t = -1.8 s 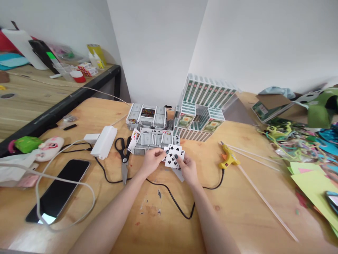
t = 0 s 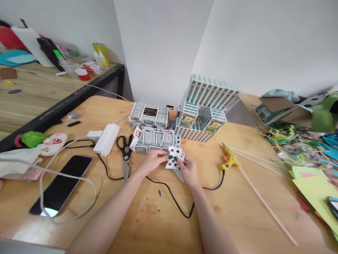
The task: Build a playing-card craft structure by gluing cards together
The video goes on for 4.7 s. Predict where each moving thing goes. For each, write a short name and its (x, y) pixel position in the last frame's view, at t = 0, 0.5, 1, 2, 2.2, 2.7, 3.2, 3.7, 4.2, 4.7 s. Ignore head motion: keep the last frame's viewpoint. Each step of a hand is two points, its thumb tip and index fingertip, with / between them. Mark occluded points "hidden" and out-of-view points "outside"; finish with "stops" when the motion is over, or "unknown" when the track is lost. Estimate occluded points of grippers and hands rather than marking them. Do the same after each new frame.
small bunch of playing cards: (176, 161) (176, 162) (176, 161) (178, 159) (179, 159) (181, 158) (185, 161) (187, 163) (189, 165) (192, 168)
left hand: (172, 157)/(171, 162) (171, 157)/(169, 161) (168, 152)/(166, 161) (165, 151)/(165, 158) (167, 153)/(167, 159) (174, 159)/(171, 167) (173, 157)/(167, 166) stops
right hand: (177, 158)/(175, 157) (176, 159)/(175, 158) (174, 159)/(174, 160) (178, 158)/(175, 157) (179, 157)/(176, 156) (182, 159)/(180, 156) (186, 154)/(175, 153) (184, 156)/(178, 161) (183, 157)/(180, 165) (181, 158)/(180, 168)

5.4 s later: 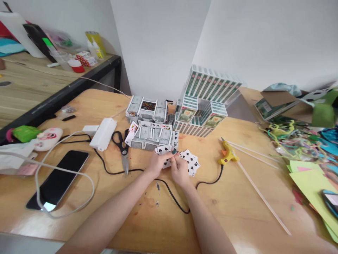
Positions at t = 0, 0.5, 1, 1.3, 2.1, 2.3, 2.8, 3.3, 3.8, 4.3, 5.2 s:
black-suit playing card: (165, 156) (166, 156) (166, 157) (165, 157) (167, 152) (174, 149) (171, 154) (172, 156) (172, 157) (172, 159) (170, 162)
left hand: (174, 153)/(176, 153) (175, 151)/(173, 149) (173, 151)/(171, 150) (172, 149)/(172, 149) (172, 149)/(171, 146) (169, 149)/(170, 143) (167, 150)/(168, 145) (168, 151)/(169, 147) (169, 151)/(171, 147) (169, 151)/(171, 150) (168, 152)/(173, 154)
right hand: (172, 156)/(173, 166) (172, 156)/(174, 165) (172, 156)/(175, 164) (174, 160)/(176, 165) (175, 154)/(170, 154) (180, 152)/(177, 149) (178, 153)/(176, 148) (179, 152)/(177, 151) (179, 154)/(177, 151) (179, 155)/(178, 152) (176, 153)/(177, 158)

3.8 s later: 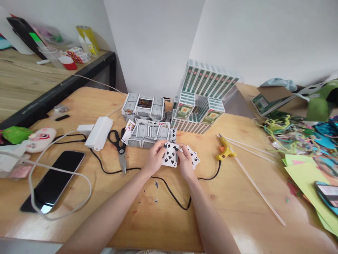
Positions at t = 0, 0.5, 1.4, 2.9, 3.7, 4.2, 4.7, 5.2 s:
left hand: (167, 148)/(169, 145) (166, 149)/(169, 148) (166, 150)/(171, 151) (169, 151)/(168, 156) (168, 148)/(166, 155) (169, 149)/(171, 148) (169, 153)/(174, 149) (168, 155)/(174, 148)
right hand: (176, 151)/(175, 148) (177, 152)/(176, 150) (173, 150)/(175, 155) (169, 154)/(171, 160) (172, 160)/(166, 160) (177, 150)/(173, 150) (178, 150)/(176, 150) (179, 150)/(177, 150)

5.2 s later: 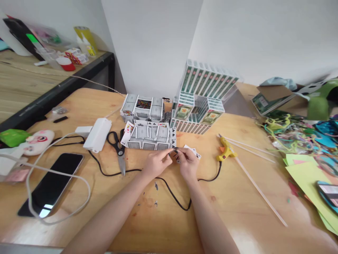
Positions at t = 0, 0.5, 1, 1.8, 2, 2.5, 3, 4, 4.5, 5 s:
black-suit playing card: (171, 151) (171, 148) (170, 150) (168, 153) (170, 151) (167, 153) (166, 156) (167, 161) (166, 157) (165, 157)
left hand: (167, 156)/(174, 149) (168, 149)/(165, 141) (167, 149)/(167, 147) (164, 145)/(167, 143) (166, 148)/(167, 145) (162, 147)/(165, 147) (163, 150)/(166, 149) (166, 152)/(166, 158) (168, 149)/(168, 148) (168, 147)/(169, 149)
right hand: (179, 151)/(176, 151) (180, 148)/(180, 153) (179, 148)/(176, 144) (173, 151)/(174, 150) (174, 150)/(176, 149) (172, 152)/(172, 149) (172, 154)/(171, 152) (168, 155)/(168, 162) (169, 153)/(165, 153) (168, 155)/(162, 152)

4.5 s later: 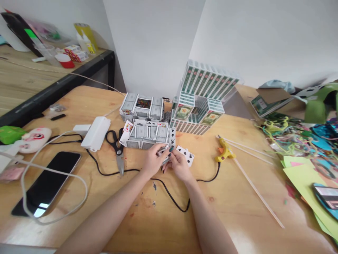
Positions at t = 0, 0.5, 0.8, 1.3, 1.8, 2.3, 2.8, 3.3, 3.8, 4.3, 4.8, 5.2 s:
left hand: (167, 149)/(167, 148) (167, 147)/(168, 149) (166, 147)/(168, 149) (167, 152)/(167, 156) (168, 150)/(165, 157) (166, 149)/(166, 153) (167, 149)/(165, 154) (165, 145)/(165, 149) (166, 150)/(168, 148) (169, 154)/(172, 152) (166, 155)/(171, 152) (166, 158)/(171, 153)
right hand: (168, 153)/(164, 153) (167, 155)/(161, 152) (166, 155)/(160, 153) (169, 155)/(170, 163) (169, 161)/(164, 161) (168, 159)/(163, 157) (167, 158)/(162, 156) (168, 157)/(163, 153) (172, 152)/(171, 151) (176, 151)/(172, 150) (173, 154)/(171, 151) (174, 154)/(171, 152)

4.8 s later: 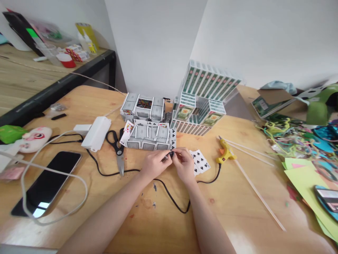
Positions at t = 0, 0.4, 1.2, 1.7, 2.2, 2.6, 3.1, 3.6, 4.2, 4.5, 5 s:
right hand: (174, 155)/(172, 152) (175, 155)/(172, 153) (176, 155)/(173, 152) (177, 152)/(175, 152) (175, 153)/(174, 154) (176, 154)/(174, 153) (178, 153)/(177, 154) (177, 153)/(177, 154) (175, 152)/(175, 145) (175, 154)/(172, 148) (175, 156)/(170, 149)

